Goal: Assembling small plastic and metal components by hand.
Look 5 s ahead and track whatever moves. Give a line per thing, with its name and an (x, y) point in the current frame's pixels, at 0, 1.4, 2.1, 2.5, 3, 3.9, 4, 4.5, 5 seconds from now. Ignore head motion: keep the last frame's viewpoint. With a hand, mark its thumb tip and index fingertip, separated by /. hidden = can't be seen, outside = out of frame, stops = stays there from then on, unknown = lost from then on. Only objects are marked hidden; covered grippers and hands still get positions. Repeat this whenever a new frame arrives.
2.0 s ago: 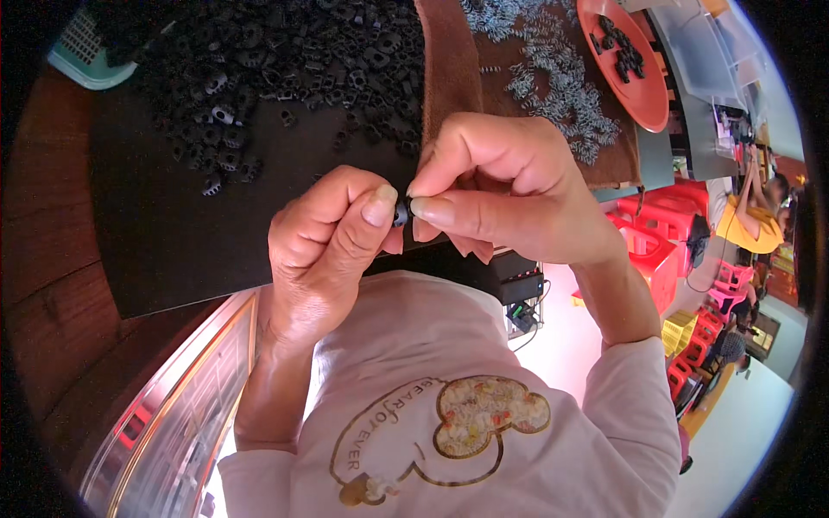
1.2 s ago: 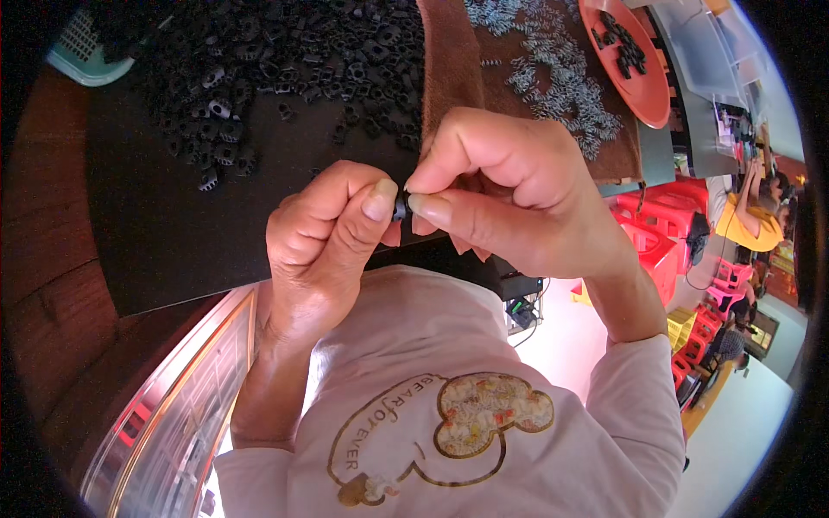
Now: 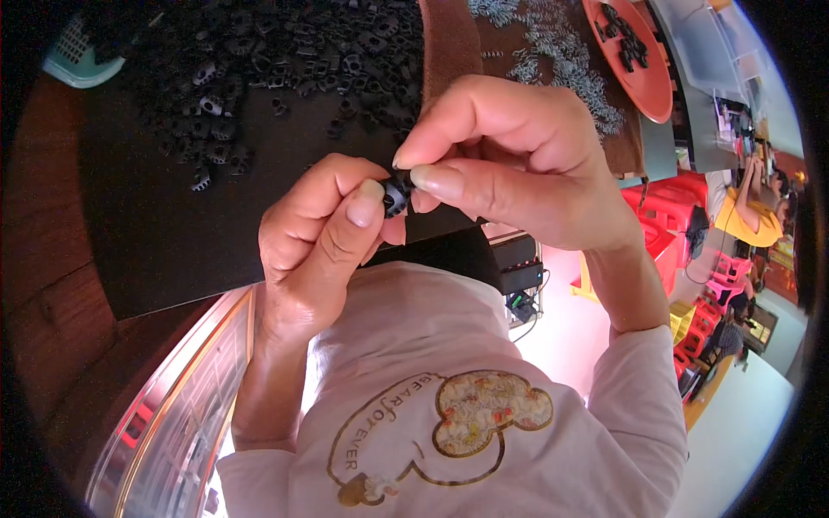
black plastic cord lock: (395, 194) (407, 214) (413, 214) (415, 212) (419, 212) (421, 178) (422, 177) (429, 190) (421, 179)
left hand: (363, 198)/(387, 187) (389, 211)/(402, 196) (402, 213)/(403, 206) (409, 206)/(412, 204) (402, 210)/(409, 200) (405, 183)/(415, 195) (401, 184)/(419, 193) (412, 193)/(427, 193) (402, 182)/(430, 182)
right hand: (435, 186)/(417, 169) (444, 210)/(441, 196) (445, 206)/(438, 195) (442, 207)/(442, 198) (445, 209)/(448, 200) (422, 191)/(417, 143) (414, 225)/(417, 148) (415, 224)/(463, 190) (419, 214)/(429, 148)

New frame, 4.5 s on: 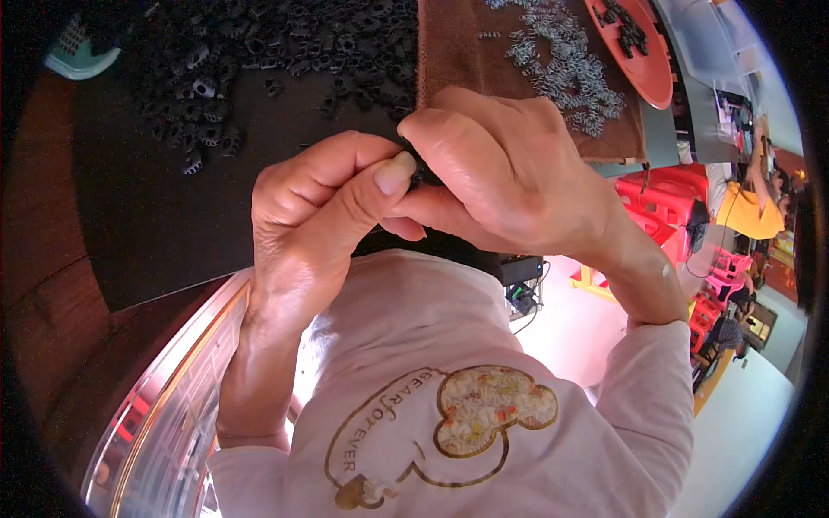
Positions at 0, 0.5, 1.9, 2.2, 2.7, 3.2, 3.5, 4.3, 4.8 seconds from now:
black plastic cord lock: (417, 166) (409, 154) (511, 137) hidden hidden hidden hidden hidden hidden
black plastic cord lock body: hidden hidden hidden hidden hidden hidden (292, 44) (368, 166) (376, 177)
left hand: (399, 168)/(415, 170) (387, 156)/(417, 156) (373, 175)/(406, 174) (375, 178)/(405, 188) (393, 186)/(407, 200) (396, 189)/(407, 200) (372, 178)/(398, 187) (316, 140)/(376, 166) (336, 150)/(380, 179)
right hand: (404, 202)/(452, 164) (409, 193)/(416, 121) (479, 162)/(533, 131) (637, 45)/(649, 37) (448, 33)/(444, 5) (262, 60)/(277, 37) (322, 51)/(325, 31) (389, 193)/(378, 158) (525, 29)/(524, 20)

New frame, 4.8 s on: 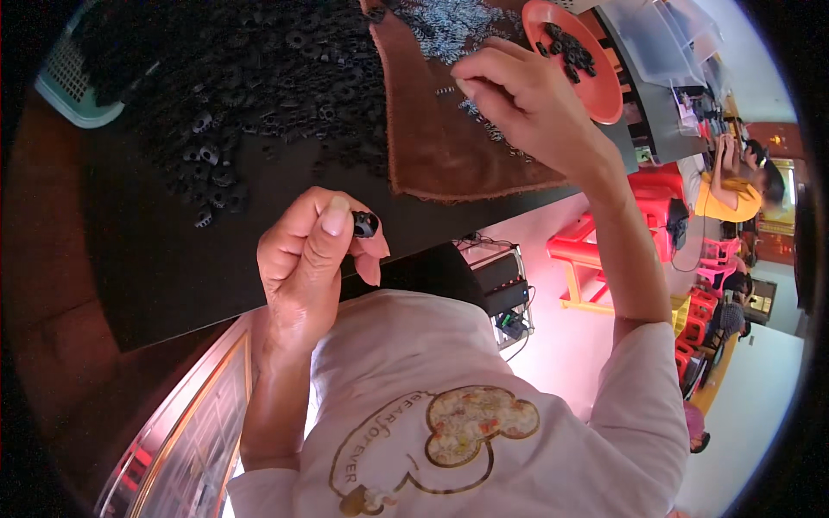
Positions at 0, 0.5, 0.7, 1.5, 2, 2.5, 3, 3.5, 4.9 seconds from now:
black plastic cord lock body: (364, 224) (350, 223) (331, 213) (325, 212) (329, 216) hidden hidden hidden (216, 298)
small metal spring: (444, 91) (428, 96) (422, 99) (333, 204) hidden hidden hidden hidden hidden
left hand: (332, 205)/(367, 225) (313, 205)/(352, 228) (295, 199)/(341, 220) (282, 194)/(331, 198) (287, 201)/(337, 210) (535, 319)/(549, 304) (612, 358)/(619, 344) (602, 422)/(603, 409) (187, 303)/(228, 292)
right hand: (473, 86)/(471, 78) (468, 84)/(455, 67) (433, 106)/(427, 96) (353, 218)/(343, 200) (346, 238)/(343, 200) (321, 165)/(347, 93) (158, 386)/(146, 351) (168, 380)/(163, 351) (336, 232)/(332, 221)

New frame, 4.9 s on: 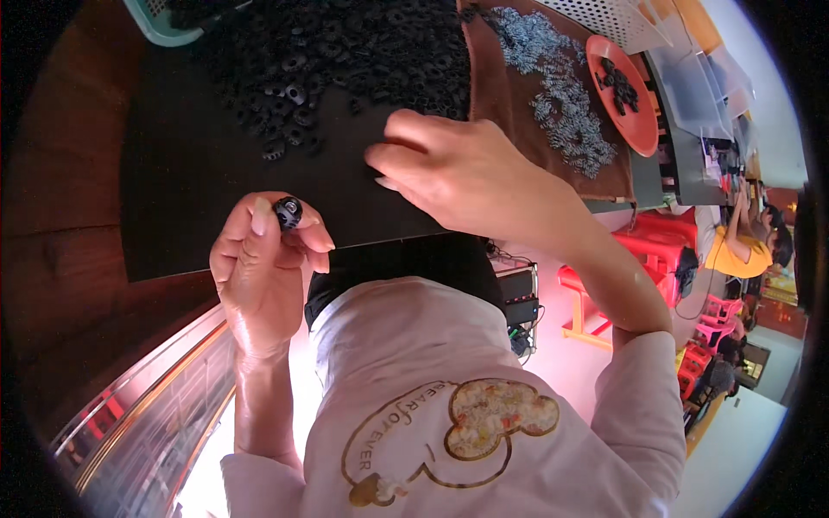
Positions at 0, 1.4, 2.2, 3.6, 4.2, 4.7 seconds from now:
black plastic cord lock body: (288, 212) (428, 149) (444, 152) (451, 168) (456, 171) (466, 161)
small black plastic plunger: hidden (454, 138) (452, 141) (453, 157) (461, 152) (468, 148)
left hand: (253, 210)/(302, 210) (396, 134)/(432, 159) (422, 147)/(442, 167) (435, 168)/(441, 176) (438, 160)/(449, 178) (451, 158)/(461, 169)
right hand: (412, 186)/(412, 173) (478, 145)/(471, 139) (477, 145)/(478, 144) (473, 160)/(470, 157) (473, 163)/(469, 156) (459, 193)/(487, 161)

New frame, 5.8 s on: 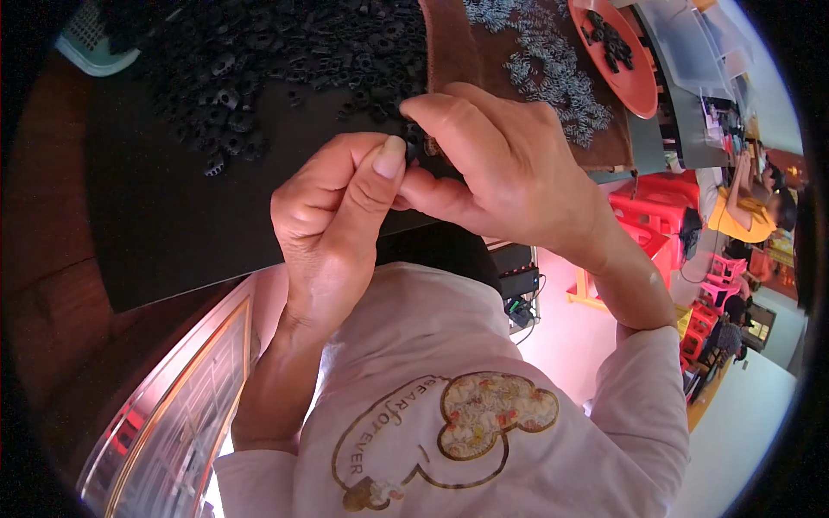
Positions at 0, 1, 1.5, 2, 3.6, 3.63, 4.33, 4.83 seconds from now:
black plastic cord lock body: (411, 150) (397, 145) (456, 123) hidden hidden hidden hidden hidden
black plastic cord lock body: hidden hidden hidden hidden hidden hidden (326, 87) (346, 155)
left hand: (389, 155)/(411, 160) (378, 152)/(402, 149) (366, 152)/(400, 154) (374, 160)/(404, 163) (412, 186)/(409, 178) (413, 186)/(410, 179) (362, 160)/(388, 158) (300, 151)/(352, 148)
right hand: (408, 174)/(418, 116) (402, 173)/(418, 126) (464, 144)/(494, 107) (615, 65)/(620, 54) (295, 80)/(295, 73) (295, 79)/(293, 73) (336, 93)/(337, 74) (388, 191)/(401, 173)

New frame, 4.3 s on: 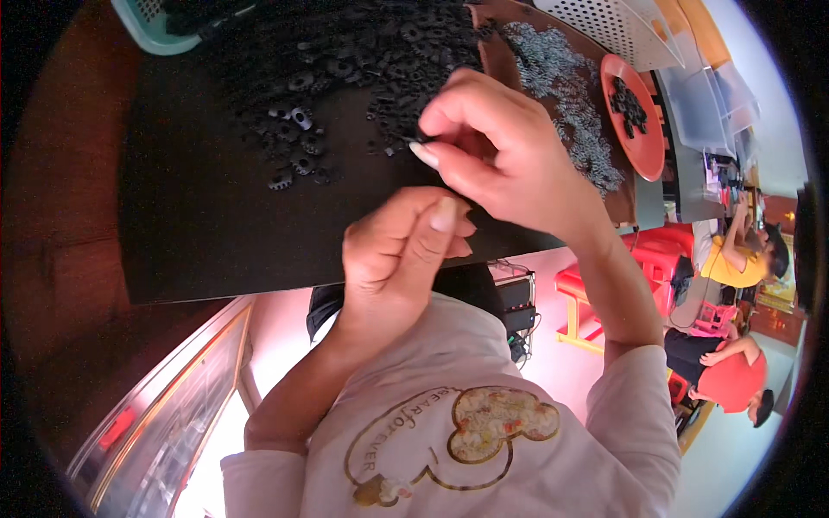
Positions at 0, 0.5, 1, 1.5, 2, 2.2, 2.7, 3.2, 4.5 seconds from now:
black plastic cord lock body: (425, 139) (436, 203) (457, 198) (468, 211) (466, 213) (468, 211) stops
left hand: (449, 210)/(463, 209) (403, 194)/(437, 197) (444, 203)/(455, 201) (454, 215)/(464, 209) stops
right hand: (430, 145)/(439, 132) (468, 240)/(482, 227) (580, 135)/(576, 126) (571, 135)/(569, 120) (576, 129)/(574, 123) (579, 131)/(578, 124) (580, 129)/(578, 121) (569, 125)/(574, 125) (566, 151)/(563, 134)

